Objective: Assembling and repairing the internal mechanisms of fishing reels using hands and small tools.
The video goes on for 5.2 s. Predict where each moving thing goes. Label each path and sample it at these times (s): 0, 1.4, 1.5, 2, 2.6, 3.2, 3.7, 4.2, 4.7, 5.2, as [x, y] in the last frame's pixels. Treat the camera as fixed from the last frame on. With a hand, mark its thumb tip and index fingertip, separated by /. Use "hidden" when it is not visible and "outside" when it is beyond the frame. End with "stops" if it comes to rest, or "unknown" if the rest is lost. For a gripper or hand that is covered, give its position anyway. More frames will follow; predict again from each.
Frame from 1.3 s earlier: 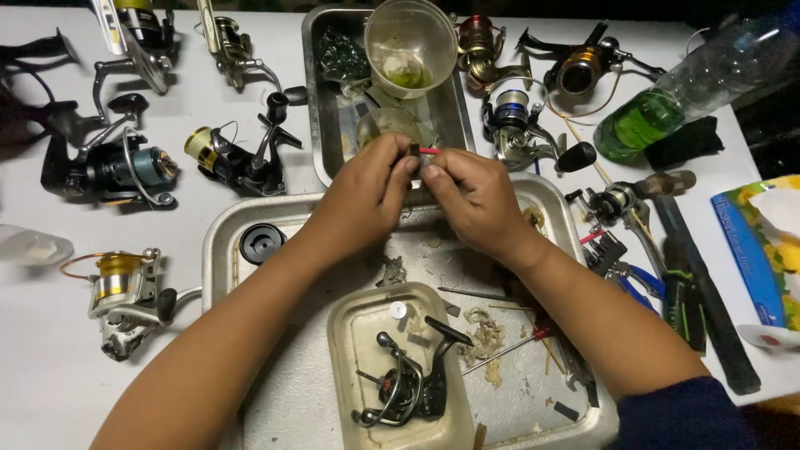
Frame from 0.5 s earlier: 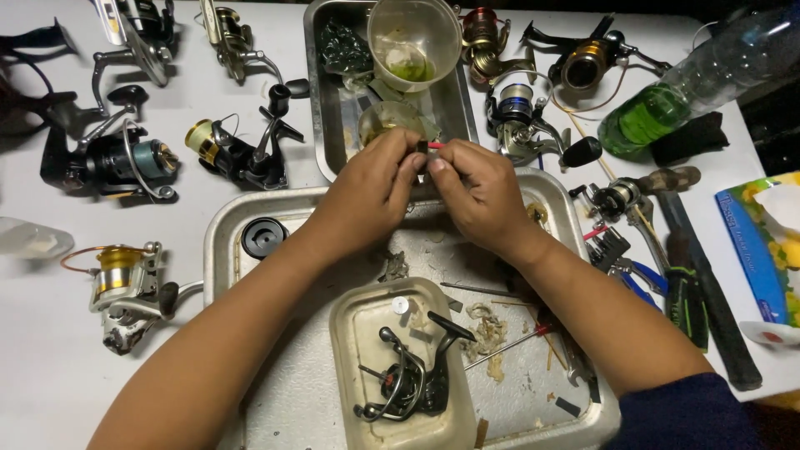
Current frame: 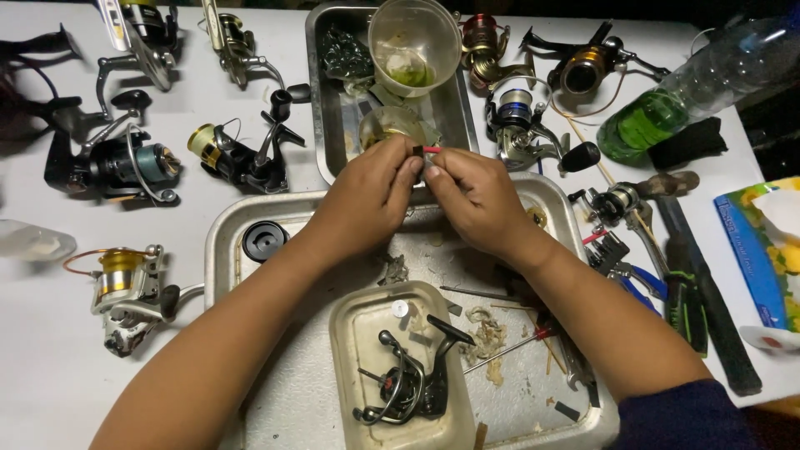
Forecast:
small dark sandpaper strip: [418, 151] [396, 125] [396, 127] [408, 138] stops
small gray and red reel part: [429, 155] [408, 145] [408, 146] [418, 154] [419, 154] [421, 157] [417, 148] [415, 154] [417, 161] [415, 164]
left hand: [416, 160]/[418, 168] [394, 136]/[394, 146] [395, 138]/[396, 146] [406, 154]/[404, 159] [408, 153]/[406, 162] [409, 158]/[408, 167] [405, 149]/[404, 154] [402, 151]/[406, 158] [401, 155]/[407, 167] [402, 156]/[407, 168]
right hand: [431, 168]/[438, 195] [406, 153]/[405, 171] [408, 154]/[406, 174] [420, 159]/[428, 185] [426, 158]/[431, 185] [424, 163]/[429, 187] [420, 151]/[421, 177] [418, 160]/[424, 187] stops

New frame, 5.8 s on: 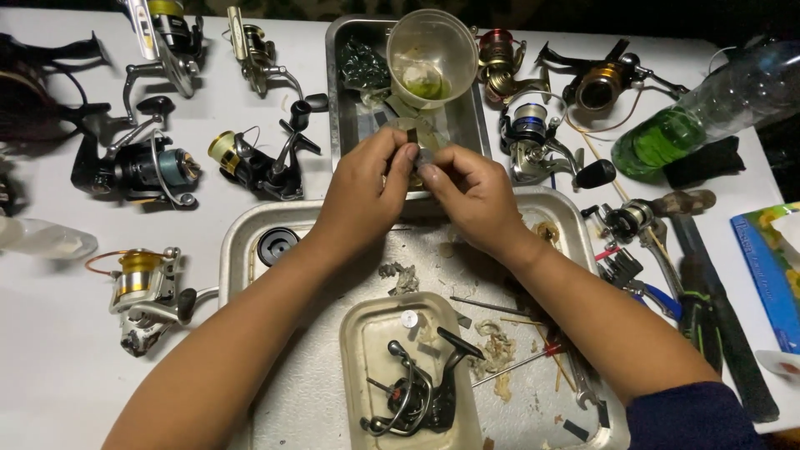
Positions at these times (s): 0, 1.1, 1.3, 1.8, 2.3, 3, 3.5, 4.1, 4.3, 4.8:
small dark sandpaper strip: [411, 136] [429, 155] [430, 156] [424, 151] [422, 154] [425, 153] [429, 155] [427, 147] [420, 136] [425, 149]
small gray and red reel part: [424, 157] [436, 170] [435, 172] [433, 164] [431, 167] [431, 169] [434, 172] [430, 166] [427, 156] [433, 163]
left hand: [411, 147]/[413, 157] [420, 167]/[427, 177] [421, 168]/[428, 179] [419, 159]/[424, 169] [417, 164]/[421, 173] [418, 165]/[423, 175] [420, 168]/[425, 180] [420, 159]/[422, 171] [414, 150]/[415, 159] [420, 160]/[424, 171]
right hand: [422, 165]/[423, 181] [436, 166]/[438, 188] [437, 172]/[442, 193] [440, 162]/[440, 186] [434, 173]/[438, 196] [434, 173]/[442, 198] [434, 171]/[439, 198] [435, 164]/[437, 189] [430, 161]/[426, 178] [436, 166]/[436, 188]

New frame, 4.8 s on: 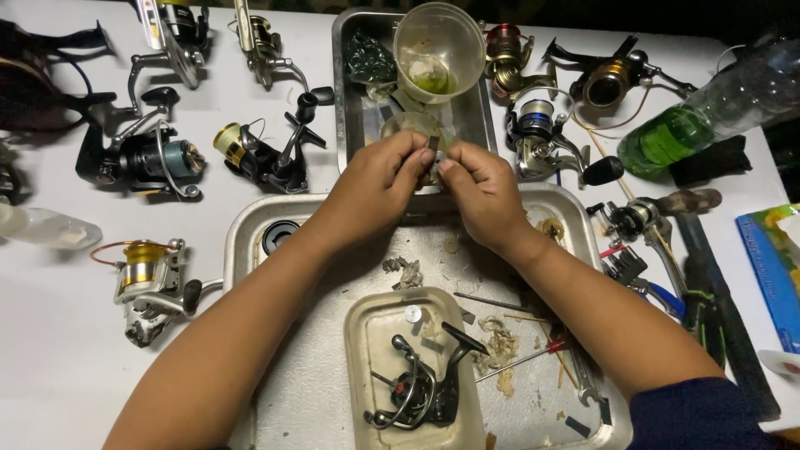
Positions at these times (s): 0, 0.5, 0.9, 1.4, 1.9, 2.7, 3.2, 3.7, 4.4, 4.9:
right hand: [443, 160]/[443, 183] [447, 159]/[445, 181] [443, 168]/[445, 191] [445, 165]/[448, 188] [441, 161]/[439, 185] [445, 164]/[450, 193] [439, 168]/[440, 195] [432, 173]/[440, 196] [434, 165]/[446, 194] [433, 164]/[447, 192]

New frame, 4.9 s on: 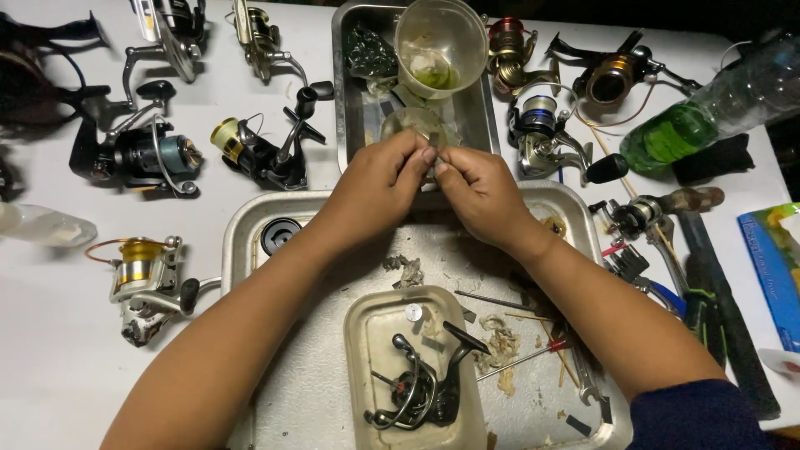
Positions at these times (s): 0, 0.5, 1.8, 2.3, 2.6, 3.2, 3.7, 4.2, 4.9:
small dark sandpaper strip: [434, 145] [433, 137] [420, 119] [420, 123] [430, 140] [425, 135] [437, 133] [436, 143] [436, 144]
small gray and red reel part: [438, 160] [439, 151] [442, 136] [437, 147] [441, 140] [435, 146] [436, 145] [437, 148] [434, 151]
left hand: [428, 151]/[428, 164] [432, 148]/[432, 154] [420, 131]/[424, 129] [422, 133]/[423, 122] [429, 146]/[433, 133] [424, 141]/[427, 140] [425, 146]/[432, 140] [429, 154]/[429, 158] [425, 158]/[428, 172]
right hand: [435, 160]/[449, 189] [442, 155]/[440, 174] [446, 141]/[448, 125] [440, 146]/[443, 128] [442, 145]/[448, 118] [431, 153]/[435, 132] [441, 144]/[438, 130] [440, 148]/[437, 137] [440, 151]/[439, 140]

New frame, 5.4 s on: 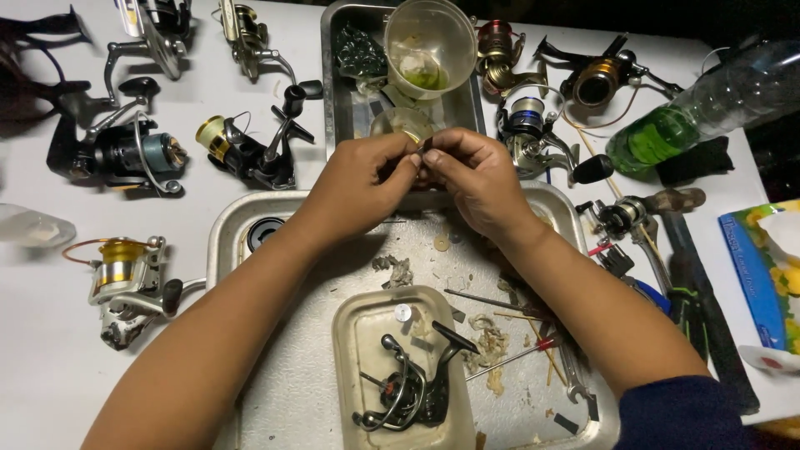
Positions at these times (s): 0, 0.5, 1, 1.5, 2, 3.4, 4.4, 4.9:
left hand: [410, 159]/[418, 171] [413, 156]/[415, 153] [414, 160]/[411, 169] [413, 164]/[409, 175] [414, 165]/[409, 175] [411, 168]/[413, 176] [413, 166]/[415, 178] [410, 161]/[409, 168]

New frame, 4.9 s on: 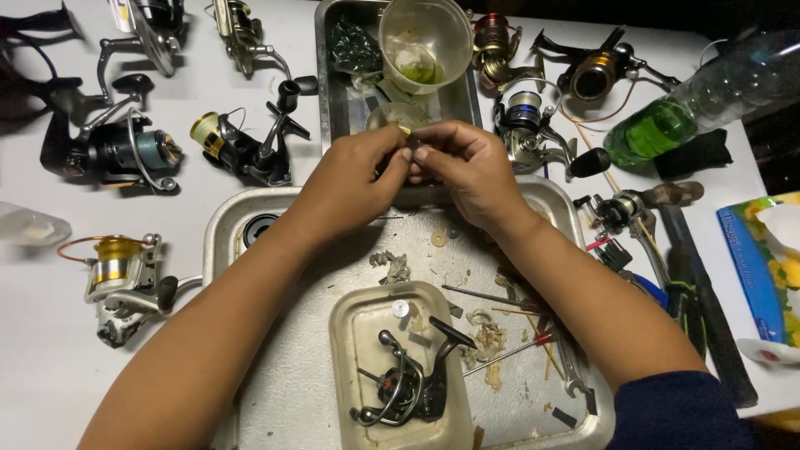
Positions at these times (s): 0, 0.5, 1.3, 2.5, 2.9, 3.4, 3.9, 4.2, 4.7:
left hand: [405, 157]/[404, 164] [412, 143]/[413, 142] [409, 146]/[412, 141] [402, 152]/[402, 148] [400, 149]/[401, 152] [403, 157]/[405, 150] [402, 150]/[404, 149] [402, 149]/[403, 152] [403, 153]/[399, 161]
right hand: [415, 151]/[413, 130] [418, 149]/[417, 130] [414, 155]/[413, 153] [416, 150]/[406, 165] [417, 152]/[411, 167] stops

